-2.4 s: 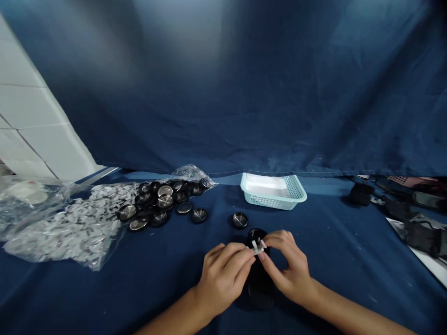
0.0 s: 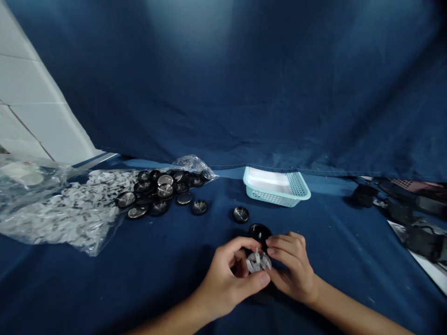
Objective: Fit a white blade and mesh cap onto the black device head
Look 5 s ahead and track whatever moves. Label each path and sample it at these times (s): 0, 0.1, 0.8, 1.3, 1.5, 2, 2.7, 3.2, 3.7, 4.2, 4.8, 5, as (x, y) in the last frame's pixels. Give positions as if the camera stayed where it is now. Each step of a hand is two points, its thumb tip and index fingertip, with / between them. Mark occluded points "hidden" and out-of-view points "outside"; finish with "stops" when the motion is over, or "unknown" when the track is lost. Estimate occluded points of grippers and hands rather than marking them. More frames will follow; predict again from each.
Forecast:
white plastic blade: (258, 262) (259, 262) (262, 262) (261, 260) (262, 261) (265, 264) (264, 263) (251, 234) (248, 237) (261, 225) (262, 228) (261, 232)
left hand: (269, 280)/(261, 253) (269, 280)/(261, 253) (272, 278)/(266, 250) (270, 277)/(263, 250) (272, 282)/(263, 252) (277, 291)/(265, 256) (276, 284)/(267, 253) (250, 240)/(251, 226) (242, 232)/(246, 233) (239, 227)/(240, 222) (242, 232)/(241, 231) (246, 239)/(242, 231)
right hand: (269, 259)/(268, 256) (271, 258)/(269, 256) (272, 258)/(269, 257) (268, 264)/(269, 252) (269, 261)/(270, 248) (273, 260)/(270, 246) (271, 258)/(271, 251) (275, 261)/(271, 238) (251, 256)/(253, 229) (262, 238)/(259, 218) (268, 240)/(255, 224) (269, 245)/(254, 227)

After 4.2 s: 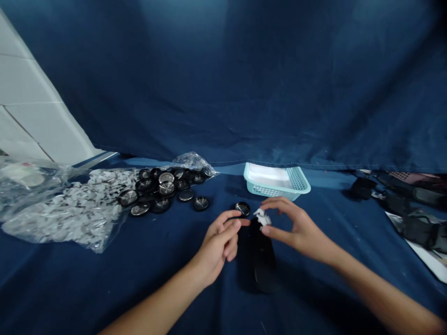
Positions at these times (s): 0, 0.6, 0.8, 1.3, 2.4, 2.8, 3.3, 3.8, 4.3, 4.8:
white plastic blade: (263, 218) (263, 221) (263, 224) (263, 224) (264, 226) (266, 227) (267, 229) (266, 232) stops
black handheld device: (263, 255) (263, 255) (263, 255) (257, 260) (252, 257) (255, 255) stops
left hand: (241, 220)/(242, 215) (244, 225)/(243, 224) (248, 232)/(244, 224) (258, 253)/(248, 218) (263, 273)/(253, 222) (262, 271)/(253, 223) (261, 265)/(253, 222) (261, 261)/(254, 223) (260, 259)/(256, 223) (260, 259)/(257, 225)
right hand: (264, 230)/(260, 211) (270, 232)/(257, 217) (271, 236)/(256, 219) (271, 237)/(256, 219) (268, 241)/(261, 222) (271, 222)/(259, 215) (270, 230)/(264, 228) (272, 235)/(260, 234) (269, 230)/(263, 227) (283, 238)/(271, 242)

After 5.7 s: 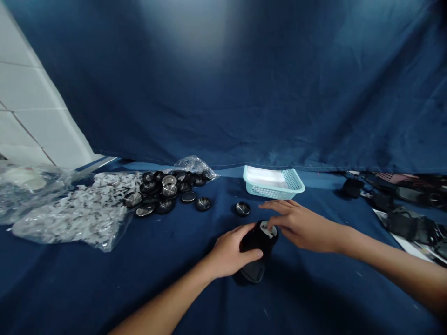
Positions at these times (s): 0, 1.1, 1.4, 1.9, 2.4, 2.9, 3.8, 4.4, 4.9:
black handheld device: (258, 247) (258, 247) (256, 257) (265, 252) stops
black-rimmed metal mesh cap: (203, 204) (203, 204) (203, 204) (203, 204) (203, 204) (203, 204) (203, 204) (201, 208) (259, 193)
left hand: (262, 255)/(258, 224) (263, 253)/(258, 226) (244, 228)/(246, 227) (280, 287)/(272, 248) (273, 273)/(264, 250) (273, 273)/(265, 251) (274, 275)/(267, 246) (273, 279)/(265, 249) (268, 271)/(264, 249)
right hand: (283, 226)/(269, 232) (277, 221)/(258, 218) (244, 212)/(235, 207) (284, 215)/(273, 215) (289, 209)/(283, 220) (293, 204)/(281, 211) (288, 191)/(279, 206) (200, 220)/(195, 204) (258, 198)/(257, 187)

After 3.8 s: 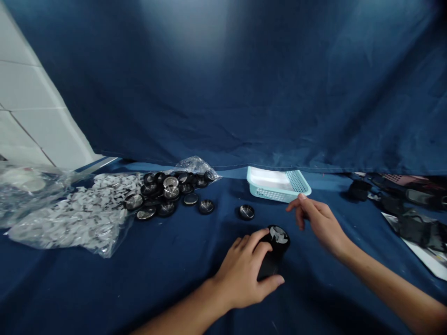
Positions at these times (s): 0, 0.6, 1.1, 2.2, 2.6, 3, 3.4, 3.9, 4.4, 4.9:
black-rimmed metal mesh cap: (206, 207) (204, 211) (266, 197) (281, 234) (281, 234) (283, 236) (280, 231) (285, 234) (282, 230) (282, 231)
left hand: (282, 285)/(274, 253) (281, 289)/(272, 255) (276, 280)/(271, 256) (276, 278)/(272, 255) (277, 278)/(272, 255) (276, 276)/(272, 255) (276, 275)/(271, 255) (277, 274)/(273, 252) (275, 272)/(275, 250) (280, 274)/(274, 253)
right hand: (296, 195)/(286, 211) (203, 223)/(197, 207) (266, 203)/(264, 191) (286, 250)/(273, 227) (288, 250)/(269, 229) (295, 247)/(276, 242) (272, 235)/(272, 219) (297, 249)/(269, 229) (281, 241)/(274, 225) (271, 227)/(284, 224)

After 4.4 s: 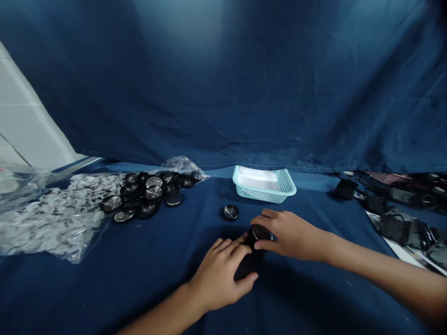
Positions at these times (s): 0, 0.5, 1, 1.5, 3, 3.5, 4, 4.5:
black handheld device: (251, 258) (253, 261) (263, 281) (262, 269) (262, 264) (266, 269) (265, 271) (273, 253)
black-rimmed metal mesh cap: (262, 233) (262, 234) (256, 241) (250, 249) (254, 257) (256, 259) (244, 259) (238, 248)
black-rimmed metal mesh cap: (230, 212) (230, 212) (230, 212) (229, 215) (191, 183) stops
left hand: (252, 277)/(253, 254) (256, 279)/(253, 257) (280, 331)/(259, 265) (225, 230)/(224, 219) (266, 279)/(275, 248) (262, 281)/(255, 249) (238, 279)/(258, 248) (240, 260)/(242, 231)
right hand: (258, 245)/(254, 228) (249, 231)/(265, 227) (265, 240)/(257, 221) (257, 284)/(248, 234) (252, 281)/(242, 245) (252, 292)/(241, 248) (262, 257)/(251, 239) (270, 249)/(251, 235)

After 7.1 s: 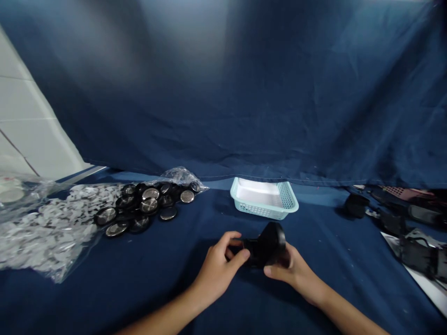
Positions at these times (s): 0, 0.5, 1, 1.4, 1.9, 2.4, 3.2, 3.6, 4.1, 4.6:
black handheld device: (266, 248) (266, 241) (264, 252) (264, 260) (267, 270) (266, 267) (264, 266) (263, 274) (266, 275) (263, 261)
black-rimmed metal mesh cap: (237, 250) (236, 250) (235, 250) (233, 253) (232, 256) (233, 256) (232, 257) (233, 259) (236, 261) (233, 254)
left hand: (247, 252)/(243, 238) (253, 282)/(266, 272) (243, 249)/(243, 240) (244, 254)/(245, 243) (244, 274)/(245, 246) (245, 273)/(246, 245) (246, 282)/(244, 246) (245, 282)/(243, 248) (244, 278)/(245, 249) (236, 258)/(237, 242)
right hand: (265, 271)/(260, 241) (272, 253)/(264, 253) (264, 276)/(260, 240) (261, 280)/(260, 244) (262, 287)/(259, 249) (262, 286)/(259, 249) (259, 285)/(259, 248) (263, 283)/(259, 250) (267, 280)/(262, 251) (266, 268)/(264, 237)

